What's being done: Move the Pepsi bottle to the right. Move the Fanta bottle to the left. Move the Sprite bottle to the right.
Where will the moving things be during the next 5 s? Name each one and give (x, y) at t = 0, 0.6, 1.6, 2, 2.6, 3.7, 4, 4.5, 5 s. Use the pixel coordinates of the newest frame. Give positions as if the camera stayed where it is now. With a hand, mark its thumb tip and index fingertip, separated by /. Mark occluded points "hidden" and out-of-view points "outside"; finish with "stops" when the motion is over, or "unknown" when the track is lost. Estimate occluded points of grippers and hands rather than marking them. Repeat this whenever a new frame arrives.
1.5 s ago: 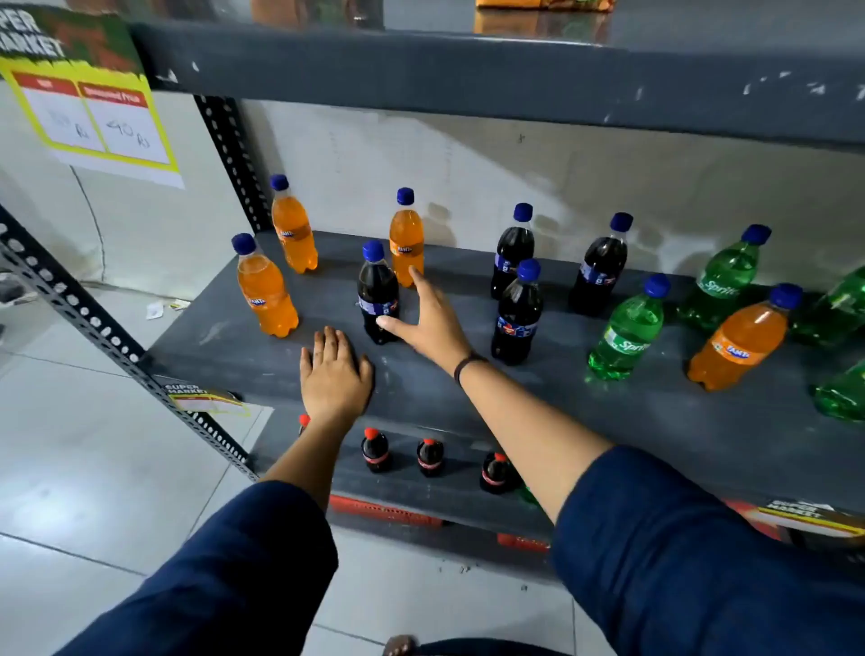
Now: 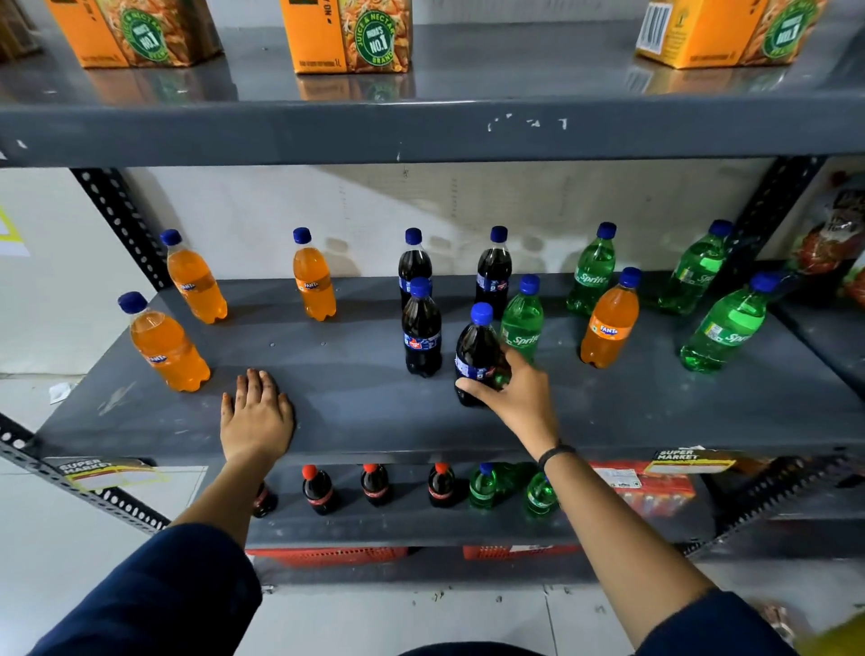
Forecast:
orange Fanta bottle: (611, 321) (612, 315) (385, 400) (307, 331) (296, 337) stops
green Sprite bottle: (522, 322) (522, 322) (522, 322) (522, 322) (522, 322) (522, 322) (522, 322) (545, 322) (626, 317)
left hand: (279, 394)/(259, 371) (279, 395)/(258, 372) (277, 393)/(257, 369) (279, 392)/(261, 368) (278, 394)/(258, 371) (395, 386)/(372, 367) stops
right hand: (463, 376)/(489, 350) (574, 331)/(625, 319) (347, 428)/(383, 393) (284, 359)/(316, 339) (307, 371)/(348, 339) (456, 380)/(476, 341) (519, 346)/(530, 342) (527, 347)/(554, 324) (604, 340)/(633, 325)

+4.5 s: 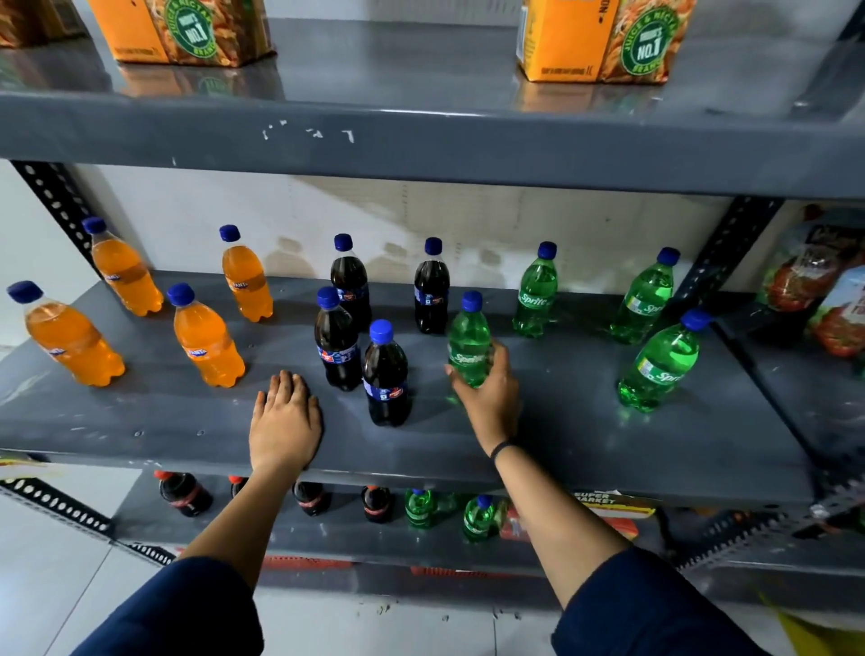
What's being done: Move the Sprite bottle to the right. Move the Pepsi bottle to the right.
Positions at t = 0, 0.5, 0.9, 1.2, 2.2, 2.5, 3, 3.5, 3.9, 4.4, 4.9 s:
Pepsi bottle: (385, 376) (385, 376) (385, 376) (385, 377) (428, 352) stops
green Sprite bottle: (469, 344) (555, 345) stops
left hand: (309, 397)/(294, 375) (308, 399)/(294, 378) (308, 398)/(293, 375) (308, 398)/(293, 374) (305, 407)/(307, 406) (420, 425)/(413, 420) (560, 393)/(528, 351) (546, 401)/(525, 365) (384, 418)/(366, 407) (352, 381)/(327, 358) (238, 418)/(227, 412)
right hand: (448, 368)/(481, 346) (532, 367)/(564, 354) (481, 392)/(514, 389) (351, 426)/(395, 370) (423, 397)/(463, 365) (559, 401)/(578, 403) (618, 392)/(661, 379) (613, 397)/(666, 382) (446, 419)/(480, 400) (412, 387)/(445, 371) (319, 416)/(346, 410)

